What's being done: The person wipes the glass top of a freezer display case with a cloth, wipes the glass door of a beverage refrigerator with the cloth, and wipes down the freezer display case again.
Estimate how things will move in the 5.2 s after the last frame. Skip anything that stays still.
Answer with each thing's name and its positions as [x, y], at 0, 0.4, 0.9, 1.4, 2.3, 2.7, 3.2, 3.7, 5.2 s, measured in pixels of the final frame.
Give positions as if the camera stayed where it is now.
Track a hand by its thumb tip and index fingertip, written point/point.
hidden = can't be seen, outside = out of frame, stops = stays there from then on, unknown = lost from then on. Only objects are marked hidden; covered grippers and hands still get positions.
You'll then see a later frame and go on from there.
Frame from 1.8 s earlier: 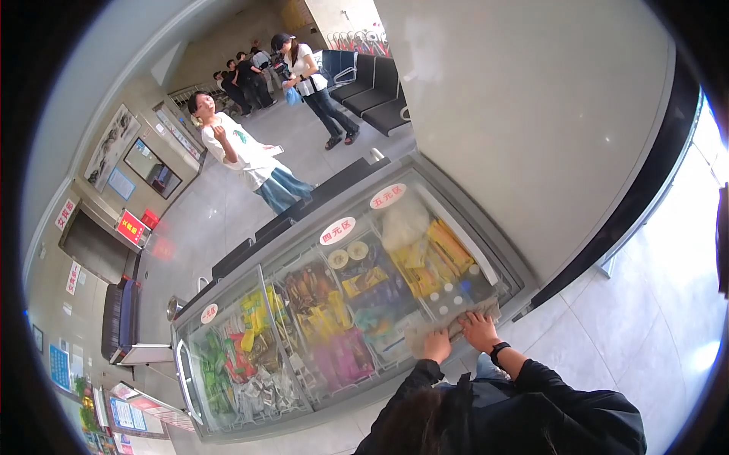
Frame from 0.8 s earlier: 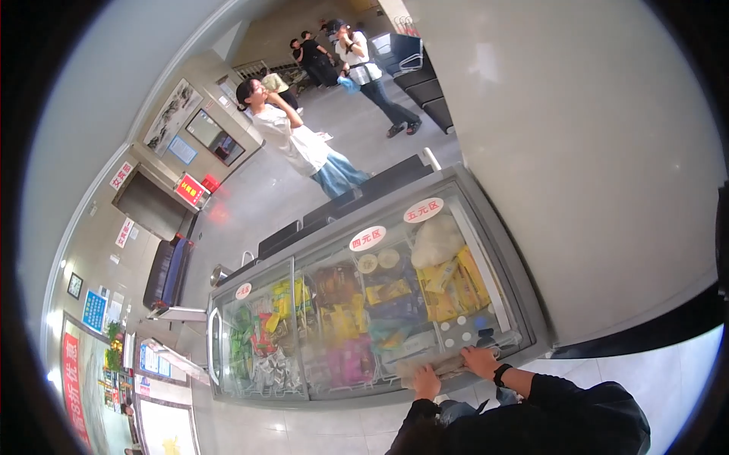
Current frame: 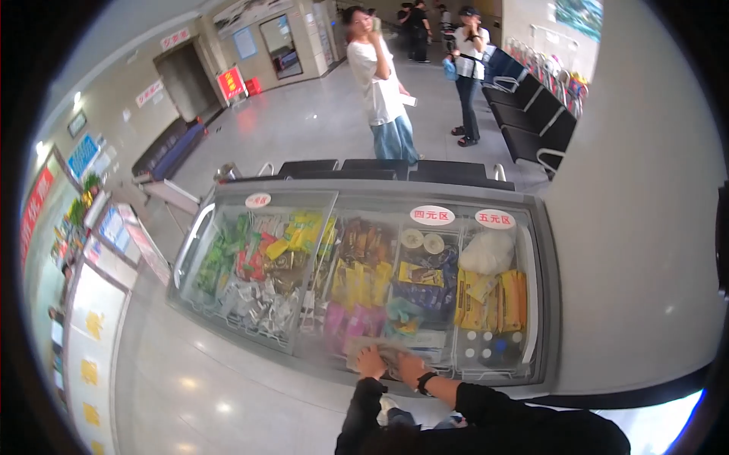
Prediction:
beige cleaning cloth: [379, 354] [373, 354] [394, 357] [394, 360] [393, 360] [389, 357] [407, 366] [499, 369] [388, 348]
left hand: [381, 358]/[376, 350] [381, 354]/[374, 345] [378, 354]/[374, 347] [381, 357]/[379, 348] [381, 356]/[378, 349] [384, 363]/[378, 350] [404, 374]/[404, 366] [484, 381]/[493, 371] [377, 369]/[377, 355]
right hand: [402, 367]/[403, 359] [396, 366]/[399, 358] [510, 285]/[516, 258] [472, 376]/[481, 365] [453, 387]/[473, 372] [403, 382]/[397, 367] [444, 373]/[431, 371] [519, 381]/[514, 376] [403, 357]/[402, 344]

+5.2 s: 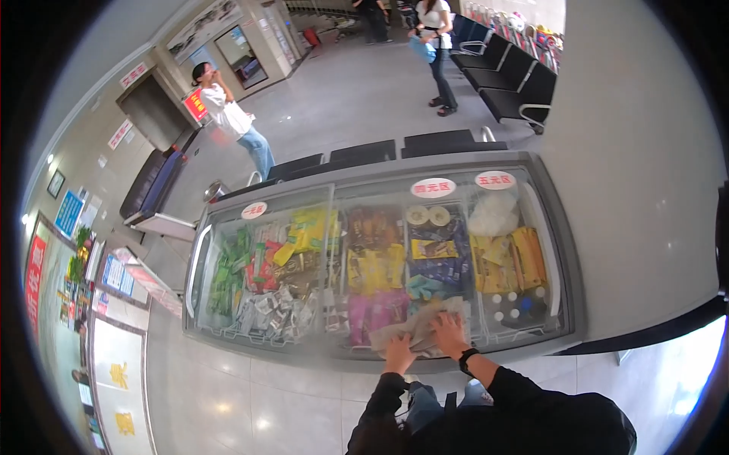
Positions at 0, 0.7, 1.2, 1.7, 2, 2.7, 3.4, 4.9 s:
beige cleaning cloth: [419, 329] [513, 284] [503, 217] [497, 254] [464, 324] [432, 277] [438, 289] [273, 313]
left hand: [412, 352]/[410, 338] [511, 293]/[509, 273] [500, 227]/[496, 209] [492, 262]/[488, 241] [457, 350]/[454, 325] [431, 293]/[422, 268] [425, 304]/[427, 285] [267, 328]/[262, 309]
right hand: [437, 335]/[433, 321] [525, 297]/[527, 278] [514, 225]/[516, 210] [507, 259]/[510, 241] [476, 349]/[479, 329] [438, 289]/[446, 263] [437, 302]/[445, 277] [282, 318]/[285, 301]

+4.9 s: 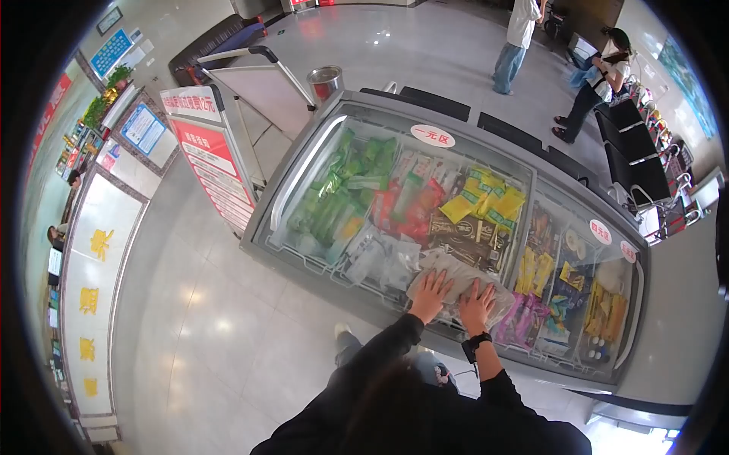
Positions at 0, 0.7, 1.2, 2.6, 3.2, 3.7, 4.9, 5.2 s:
beige cleaning cloth: [458, 288] [283, 242] [353, 285] [447, 337] [571, 377] [603, 380] [452, 340] [485, 352]
left hand: [440, 303]/[451, 280] [267, 257]/[266, 239] [347, 306]/[339, 284] [426, 348]/[445, 337] [555, 385]/[574, 376] [589, 393]/[606, 382] [432, 353]/[453, 344] [467, 365]/[487, 354]
right hand: [462, 297]/[477, 280] [285, 255]/[286, 234] [365, 301]/[359, 284] [449, 350]/[449, 356] [577, 382]/[573, 390] [609, 386]/[604, 391] [453, 353]/[445, 355] [495, 361]/[488, 363]

